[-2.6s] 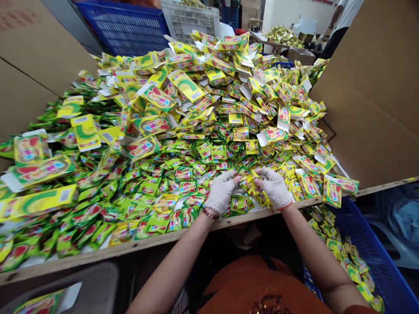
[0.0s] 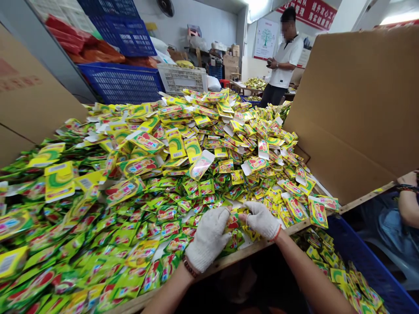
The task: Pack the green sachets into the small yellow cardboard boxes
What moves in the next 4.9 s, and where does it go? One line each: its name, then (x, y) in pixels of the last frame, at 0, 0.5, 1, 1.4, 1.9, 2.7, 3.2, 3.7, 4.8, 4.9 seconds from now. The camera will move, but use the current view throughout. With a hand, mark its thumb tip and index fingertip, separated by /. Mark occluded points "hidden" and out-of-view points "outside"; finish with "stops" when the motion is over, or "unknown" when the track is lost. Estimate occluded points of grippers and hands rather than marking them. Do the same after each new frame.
small yellow cardboard box: (232, 222) (234, 218) (234, 228) (233, 237) (234, 238) (236, 237) (234, 236) (235, 237) hidden hidden
left hand: (223, 228)/(230, 211) (227, 224)/(232, 205) (230, 219)/(228, 210) (227, 226)/(226, 224) (228, 222)/(227, 224) (228, 225)/(229, 219) (227, 237)/(230, 226) (230, 236)/(234, 232) (224, 216)/(218, 213) (222, 216)/(217, 210)
right hand: (238, 215)/(237, 213) (241, 218)/(238, 221) (245, 214)/(242, 210) (235, 219)/(235, 220) (234, 221)/(232, 221) (241, 218)/(235, 217) (240, 226)/(236, 227) (242, 232)/(236, 230) (248, 204)/(251, 200) (249, 206)/(250, 202)

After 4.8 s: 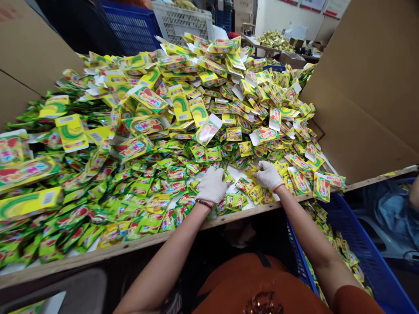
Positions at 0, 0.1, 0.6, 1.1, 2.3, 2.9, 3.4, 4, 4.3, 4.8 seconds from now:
small yellow box with white flap: (208, 130) (208, 130) (208, 130) (211, 127) (237, 186) (239, 185) (244, 192) (244, 195) stops
bunch of green and yellow sachets: (254, 174) (254, 175) (237, 180) (245, 178) (247, 179) (246, 177) hidden hidden hidden hidden
left hand: (228, 181)/(223, 178) (227, 182)/(222, 176) (237, 181)/(229, 185) (221, 144)/(212, 130) (232, 194)/(235, 180) (235, 194)/(239, 175) (241, 187)/(236, 178) (241, 188)/(238, 183) (240, 183)/(238, 187) (241, 184)/(236, 192)
right hand: (253, 174)/(256, 171) (254, 175)/(255, 172) (241, 182)/(245, 183) (245, 175)/(245, 172) (248, 179)/(246, 179) (249, 182)/(246, 183) (250, 180)/(249, 176) (246, 182)/(243, 182) (246, 182)/(245, 185) (246, 185)/(251, 193)

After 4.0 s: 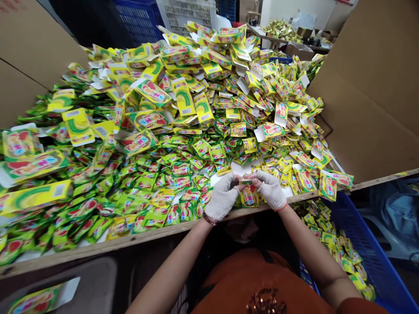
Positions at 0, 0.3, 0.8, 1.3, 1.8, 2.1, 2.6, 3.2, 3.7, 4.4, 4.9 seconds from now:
small yellow box with white flap: (248, 193) (249, 194) (249, 196) (250, 197) (328, 229) hidden hidden hidden hidden hidden hidden
small yellow cardboard box: (203, 107) (203, 107) (203, 107) (203, 107) (203, 107) (203, 107) (203, 107) (203, 107) (203, 107) (231, 170) (238, 182)
bunch of green and yellow sachets: hidden hidden hidden hidden hidden hidden (226, 173) (243, 175) (252, 175) (254, 169) (256, 178)
left hand: (245, 186)/(243, 180) (244, 181)/(242, 184) (245, 182)/(241, 189) (245, 192)/(247, 190) (229, 173)/(231, 171) (218, 155)/(218, 147) (228, 171)/(220, 175) (248, 179)/(246, 176) (234, 150)/(233, 147) (227, 173)/(223, 160) (234, 189)/(236, 175)
right hand: (251, 180)/(247, 179) (251, 180)/(249, 182) (251, 183)/(256, 191) (257, 194)/(250, 191) (304, 174)/(283, 183) (259, 170)/(257, 171) (256, 178)/(258, 170) (249, 177)/(242, 168) (251, 175)/(253, 172) (257, 166)/(258, 163) (256, 175)/(257, 175)

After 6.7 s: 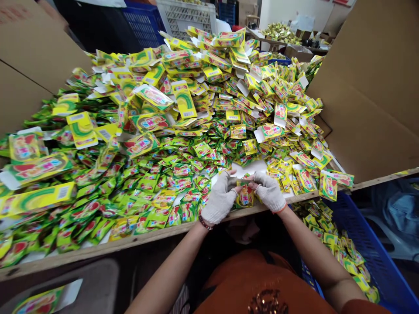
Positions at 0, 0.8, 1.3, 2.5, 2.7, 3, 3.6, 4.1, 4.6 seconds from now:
bunch of green and yellow sachets: hidden hidden hidden hidden (245, 181) (249, 177) (262, 186) (248, 178) (251, 178)
left hand: (241, 186)/(240, 175) (239, 198)/(245, 194) (241, 189)/(242, 191) (207, 151)/(198, 141) (205, 152)/(199, 145) (206, 162)/(201, 155) (228, 174)/(221, 171) (241, 176)/(236, 176) (249, 176)/(248, 176)
right hand: (249, 184)/(245, 182) (249, 198)/(243, 193) (248, 191)/(243, 185) (250, 180)/(254, 179) (243, 185)/(249, 181) (246, 179)/(248, 179) (263, 185)/(264, 179) (255, 176)/(261, 178) (251, 177)/(252, 173)

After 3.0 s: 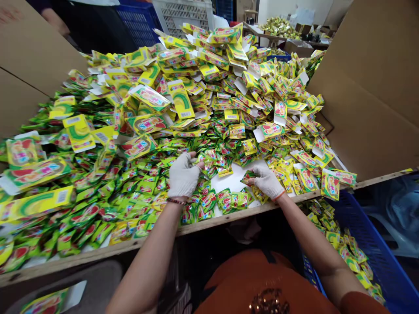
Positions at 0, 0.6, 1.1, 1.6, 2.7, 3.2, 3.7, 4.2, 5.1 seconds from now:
small yellow box with white flap: (269, 131) (269, 131) (269, 131) (269, 131) (258, 176) (247, 178) (249, 182) (249, 186) (250, 183)
bunch of green and yellow sachets: (249, 177) (263, 186) (248, 179) (251, 179) (271, 178) (260, 183) (278, 173) (261, 182) hidden
left hand: (205, 163)/(199, 156) (227, 175)/(221, 172) (241, 178)/(235, 177) (249, 177)/(248, 177) (249, 171)/(255, 159) (261, 195)/(243, 164) (248, 191)/(244, 178) (242, 195)/(248, 181) (248, 193)/(247, 173)
right hand: (246, 180)/(248, 179) (263, 185)/(265, 179) (255, 176)/(262, 178) (251, 178)/(251, 174) (272, 175)/(271, 172) (257, 183)/(255, 177) (275, 172)/(273, 169) (263, 186)/(257, 182) (260, 187)/(254, 187)

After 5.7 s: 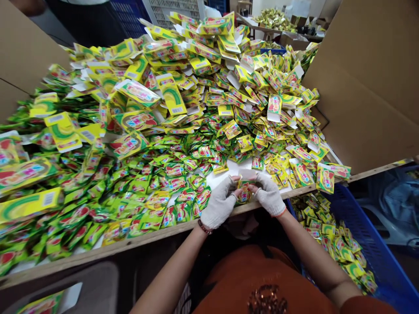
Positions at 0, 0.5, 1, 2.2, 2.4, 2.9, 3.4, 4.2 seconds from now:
bunch of green and yellow sachets: hidden hidden hidden hidden (252, 167) (245, 174) (254, 177) (242, 179)
left hand: (241, 190)/(240, 180) (238, 184)/(240, 188) (246, 180)/(244, 181) (250, 179)/(248, 174) (247, 176)/(244, 173) (247, 173)/(245, 175) (237, 150)/(235, 150) (225, 162)/(222, 158)
right hand: (250, 185)/(249, 182) (248, 183)/(245, 182) (249, 180)/(246, 180) (261, 164)/(258, 162) (257, 166)/(256, 162) (252, 174)/(258, 176) (255, 175)/(255, 176) (243, 181)/(238, 180)

